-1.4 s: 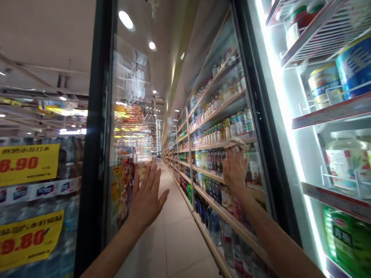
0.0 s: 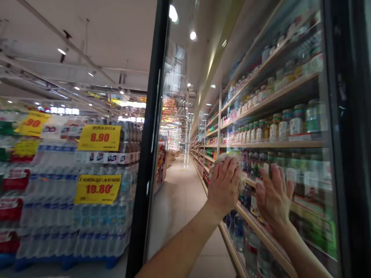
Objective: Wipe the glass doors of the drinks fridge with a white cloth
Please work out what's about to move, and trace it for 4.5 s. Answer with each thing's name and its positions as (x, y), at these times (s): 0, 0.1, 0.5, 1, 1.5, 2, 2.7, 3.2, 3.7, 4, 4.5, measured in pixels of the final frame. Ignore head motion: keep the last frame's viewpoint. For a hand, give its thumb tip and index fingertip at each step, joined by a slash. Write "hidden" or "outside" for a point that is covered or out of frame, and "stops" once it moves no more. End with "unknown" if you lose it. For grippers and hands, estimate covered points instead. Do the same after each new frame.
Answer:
white cloth: (227, 162) (213, 156) (211, 159) (177, 146) (218, 177) (206, 172) (231, 185) (204, 173) (171, 169) (183, 171) (229, 193)
left hand: (230, 180)/(232, 164) (215, 169)/(218, 155) (215, 171)/(218, 157) (199, 163)/(198, 147) (214, 189)/(222, 178) (209, 184)/(214, 170) (227, 200)/(234, 184) (210, 191)/(214, 176) (190, 191)/(190, 174) (201, 195)/(203, 179) (225, 206)/(232, 190)

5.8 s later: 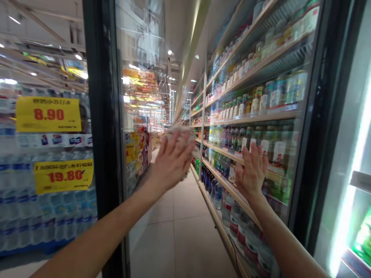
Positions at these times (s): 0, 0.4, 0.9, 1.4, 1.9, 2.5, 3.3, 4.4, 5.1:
white cloth: (182, 141) (170, 178) (162, 189) (175, 222) (161, 163) (214, 206) (239, 188) (288, 204) (266, 135)
left hand: (193, 167)/(199, 152) (174, 204)/(184, 192) (161, 215)/(171, 203) (169, 226)/(182, 216) (175, 192)/(180, 177) (205, 216)/(218, 208) (234, 204)/(246, 195) (291, 213)/(298, 208) (274, 156)/(280, 146)
right hand: (238, 164)/(244, 147) (230, 177)/(237, 160) (209, 194)/(211, 177) (201, 204)/(200, 189) (218, 196)/(220, 182) (234, 198)/(237, 183) (261, 201)/(269, 186) (310, 214)/(324, 199) (289, 182)/(302, 167)

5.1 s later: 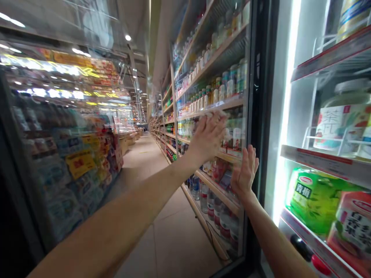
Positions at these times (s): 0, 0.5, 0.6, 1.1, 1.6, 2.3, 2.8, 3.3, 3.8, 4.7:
white cloth: (214, 122) (175, 97) (171, 107) (149, 130) (6, 108) (125, 128) (159, 128) (218, 115) (231, 136) (217, 148)
left hand: (222, 142)/(227, 131) (193, 128)/(195, 112) (188, 131)/(192, 116) (149, 142)/(154, 123) (84, 137)/(68, 111) (130, 156)/(118, 128) (77, 159)/(41, 127) (88, 159)/(38, 128) (93, 164)/(55, 136) (101, 172)/(72, 147)
right hand: (237, 164)/(245, 148) (225, 151)/(232, 134) (221, 150)/(228, 133) (197, 151)/(201, 132) (178, 152)/(180, 132) (140, 159)/(125, 133) (158, 136)/(157, 116) (204, 126)/(210, 109) (210, 144)/(216, 130) (211, 157)/(211, 146)

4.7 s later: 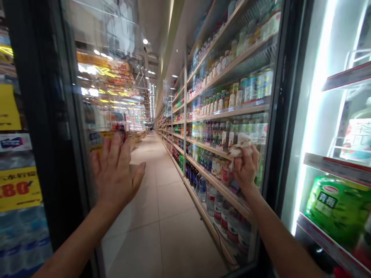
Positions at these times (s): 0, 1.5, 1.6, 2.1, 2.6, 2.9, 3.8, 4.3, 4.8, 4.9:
white cloth: (242, 151) (251, 155) (222, 166) (176, 192) (173, 196) (163, 203) (176, 189) (104, 244) (109, 166) (96, 193)
left hand: (144, 164)/(127, 141) (148, 185)/(140, 164) (148, 190)/(141, 169) (139, 209)/(131, 190) (126, 228)/(114, 211) unknown
right hand: (236, 158)/(236, 148) (231, 171)/(235, 158) (210, 182)/(210, 168) (189, 199)/(183, 190) (175, 212)/(171, 202) (169, 218)/(164, 205) (173, 208)/(170, 197) (109, 254)/(95, 246) (104, 215)/(89, 202) (99, 216)/(83, 204)

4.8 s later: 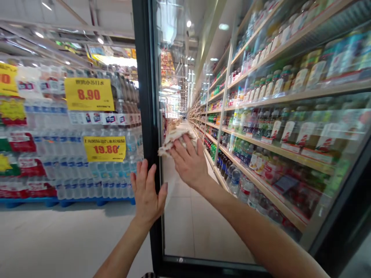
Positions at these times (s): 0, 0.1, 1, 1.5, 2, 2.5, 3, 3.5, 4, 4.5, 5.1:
white cloth: (178, 137) (170, 156) (213, 81) (231, 114) (340, 109) (307, 125) outside (315, 31) (214, 50) (203, 25) (224, 66)
left hand: (163, 184)/(154, 167) (161, 180)/(150, 162) (169, 144)/(155, 117) (200, 134)/(195, 107) (208, 131)/(201, 106) (209, 130)/(202, 106) (204, 103)/(195, 77) (201, 85)/(190, 56) (191, 75)/(177, 42) (166, 59)/(145, 16) (198, 72)/(185, 38)
right hand: (174, 173)/(167, 161) (172, 173)/(163, 162) (196, 118)/(192, 102) (235, 127)/(232, 112) (293, 129)/(307, 110) (300, 141)/(311, 122) (329, 96)/(345, 77) (277, 69)/(288, 45) (218, 69)/(214, 49) (192, 62)/(187, 39) (235, 80)/(229, 60)

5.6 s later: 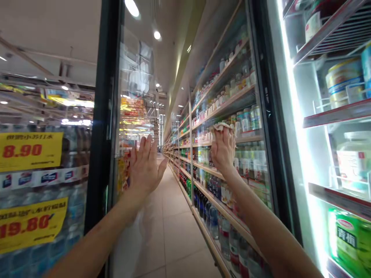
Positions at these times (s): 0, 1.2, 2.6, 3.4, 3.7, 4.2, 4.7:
white cloth: (223, 128) (215, 161) (213, 176) (215, 194) (220, 185) (158, 215) (229, 199)
left hand: (167, 160)/(159, 140) (179, 182)/(175, 163) (168, 212)/(161, 192) (175, 226)/(171, 205) (164, 226)/(159, 205) (141, 239)/(132, 219) (151, 252)/(144, 232)
right hand: (207, 147)/(206, 134) (221, 174)/(219, 161) (202, 197)/(201, 182) (213, 211)/(212, 196) (207, 207)/(208, 192) (168, 222)/(161, 211) (213, 222)/(213, 206)

